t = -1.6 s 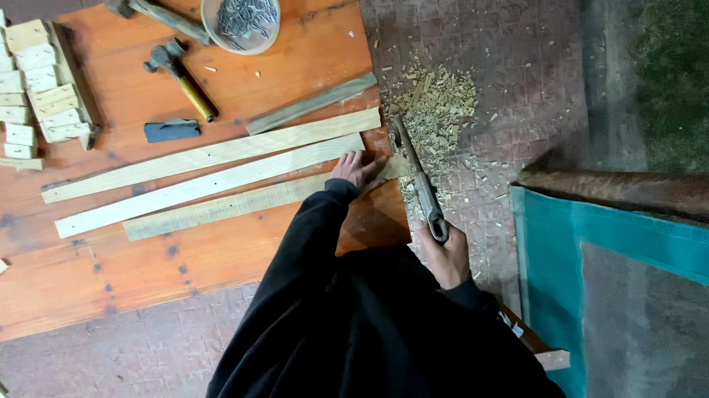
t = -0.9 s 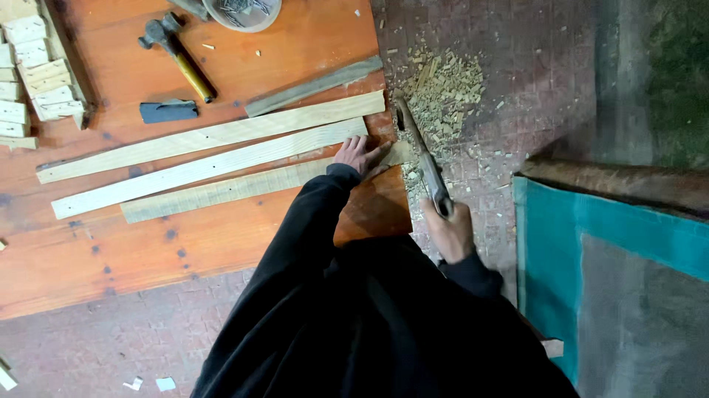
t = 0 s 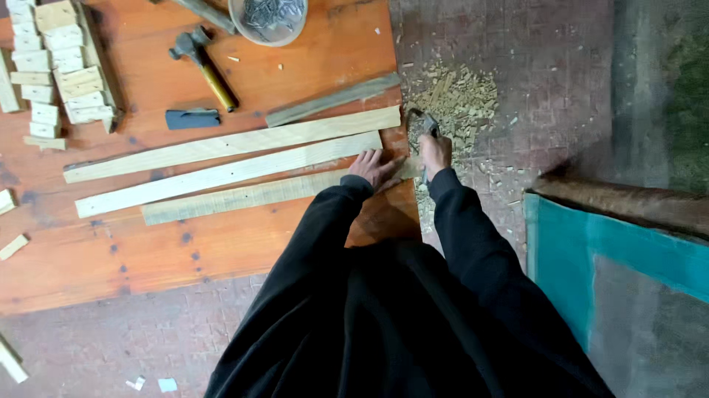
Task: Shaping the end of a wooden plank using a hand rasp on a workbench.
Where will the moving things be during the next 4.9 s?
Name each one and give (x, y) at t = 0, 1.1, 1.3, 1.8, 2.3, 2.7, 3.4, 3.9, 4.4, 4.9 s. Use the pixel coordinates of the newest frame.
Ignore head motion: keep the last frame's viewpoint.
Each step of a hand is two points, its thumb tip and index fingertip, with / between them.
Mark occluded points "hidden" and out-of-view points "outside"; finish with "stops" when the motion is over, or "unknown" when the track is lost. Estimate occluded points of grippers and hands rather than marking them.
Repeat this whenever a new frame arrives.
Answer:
metal hacksaw with grey handle: (424, 124) (456, 184) (435, 146) (429, 130) (464, 187) (430, 134) (442, 167) (430, 139) (443, 139) (458, 186)
right hand: (421, 141)/(422, 149) (447, 205)/(455, 237) (427, 169)/(432, 190) (426, 149)/(430, 161) (455, 218)/(470, 251) (422, 156)/(428, 167) (436, 200)/(437, 218) (421, 162)/(428, 182) (440, 151)/(448, 164) (449, 217)/(460, 243)

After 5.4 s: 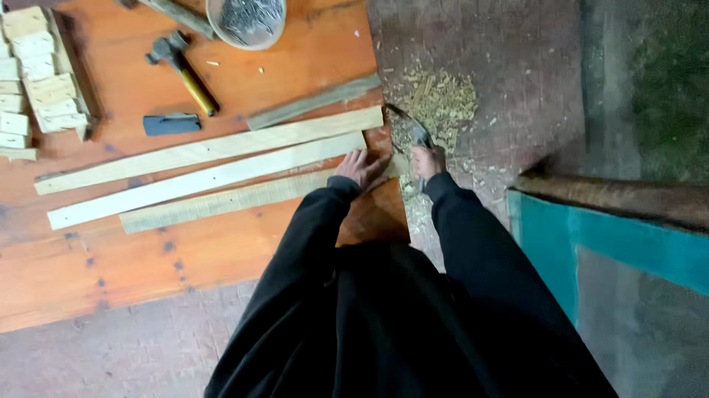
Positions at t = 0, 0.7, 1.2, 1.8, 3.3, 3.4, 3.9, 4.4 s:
metal hacksaw with grey handle: (415, 132) (439, 183) (413, 128) (430, 175) (447, 183) (444, 180) (419, 135) (439, 156)
right hand: (414, 149)/(425, 159) (438, 227)/(446, 248) (408, 149)/(414, 147) (431, 215)/(439, 237) (440, 218)/(449, 242) (438, 215)/(448, 239) (410, 155)/(416, 166) (431, 188)/(436, 209)

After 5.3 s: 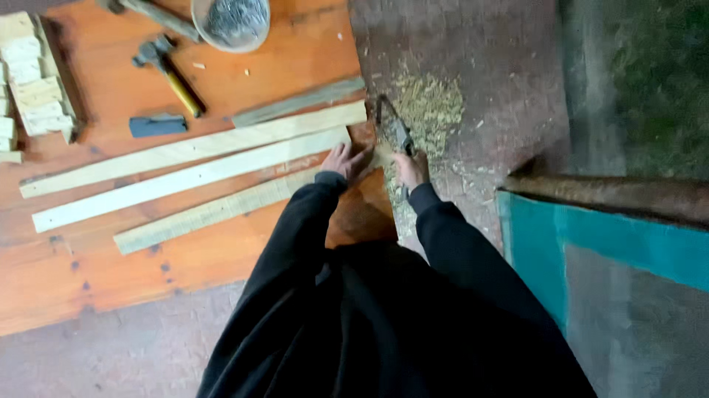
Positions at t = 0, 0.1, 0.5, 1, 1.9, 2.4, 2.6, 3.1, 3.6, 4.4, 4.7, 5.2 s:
metal hacksaw with grey handle: (394, 127) (396, 131) (401, 145) (410, 168) (407, 130) (409, 154) (415, 176) (410, 154) (414, 138) (414, 173) (404, 135) (410, 145)
rough greyish-tan wooden plank: (250, 199) (251, 200) (249, 189) (247, 187) (250, 185) (253, 183) (251, 185) (253, 181) (252, 183) (250, 185) (250, 185) (253, 191)
right hand: (391, 154)/(402, 165) (393, 165)/(406, 174) (394, 175)/(404, 187) (405, 207)/(412, 224) (400, 146)/(409, 159) (404, 185)/(411, 205) (407, 214)/(418, 238) (403, 183)/(409, 198) (405, 159)/(415, 173) (406, 211)/(414, 234) (394, 163)/(396, 181) (402, 179)/(407, 193)

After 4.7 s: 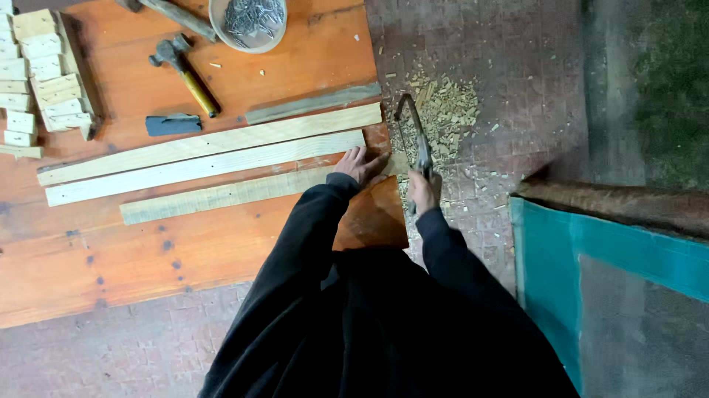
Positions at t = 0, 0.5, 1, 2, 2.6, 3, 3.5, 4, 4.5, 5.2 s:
metal hacksaw with grey handle: (420, 142) (426, 153) (422, 151) (429, 155) (417, 131) (420, 130) (412, 133) (432, 177) (416, 134) (417, 136)
right hand: (409, 170)/(411, 188) (417, 187)/(422, 201) (413, 182)/(420, 198) (421, 184)/(432, 203) (409, 148)/(419, 161) (409, 148)/(419, 161) (404, 167)/(410, 180) (427, 223)/(435, 245) (409, 163)/(412, 174) (408, 172)/(411, 183)

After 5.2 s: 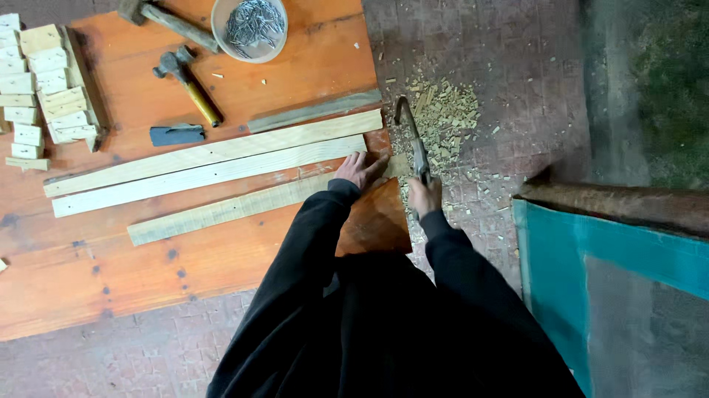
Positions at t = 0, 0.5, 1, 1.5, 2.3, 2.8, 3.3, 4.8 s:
metal hacksaw with grey handle: (417, 144) (433, 187) (425, 160) (423, 160) (429, 141) (437, 177) (419, 140) (424, 139)
right hand: (408, 180)/(411, 190) (430, 235)/(432, 247) (419, 197)/(426, 210) (413, 193)/(422, 210) (433, 157)/(441, 173) (431, 214)/(443, 237) (411, 169)/(416, 182) (419, 163)/(432, 173)

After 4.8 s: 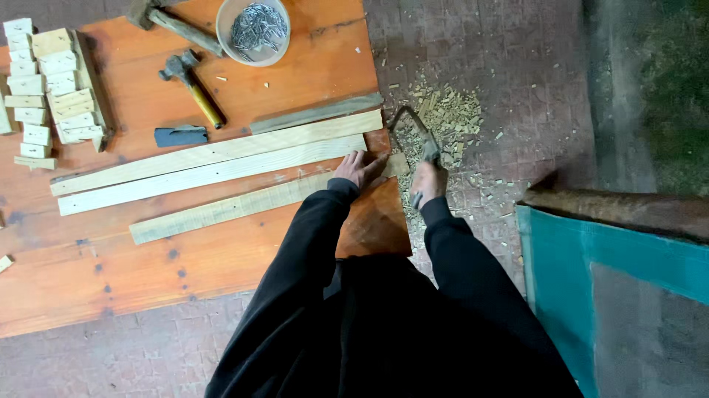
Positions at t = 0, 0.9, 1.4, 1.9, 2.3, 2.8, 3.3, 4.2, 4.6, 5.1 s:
metal hacksaw with grey handle: (423, 140) (422, 144) (428, 181) (427, 168) (420, 144) (427, 165) (430, 150) (443, 185) (439, 184) (431, 185)
right hand: (418, 165)/(430, 174) (414, 171)/(417, 182) (421, 221)/(428, 237) (422, 207)/(432, 218) (413, 171)/(421, 181) (423, 190)/(435, 203) (433, 167)/(445, 181) (435, 215)/(446, 237) (430, 224)/(439, 245) (421, 228)/(428, 246)

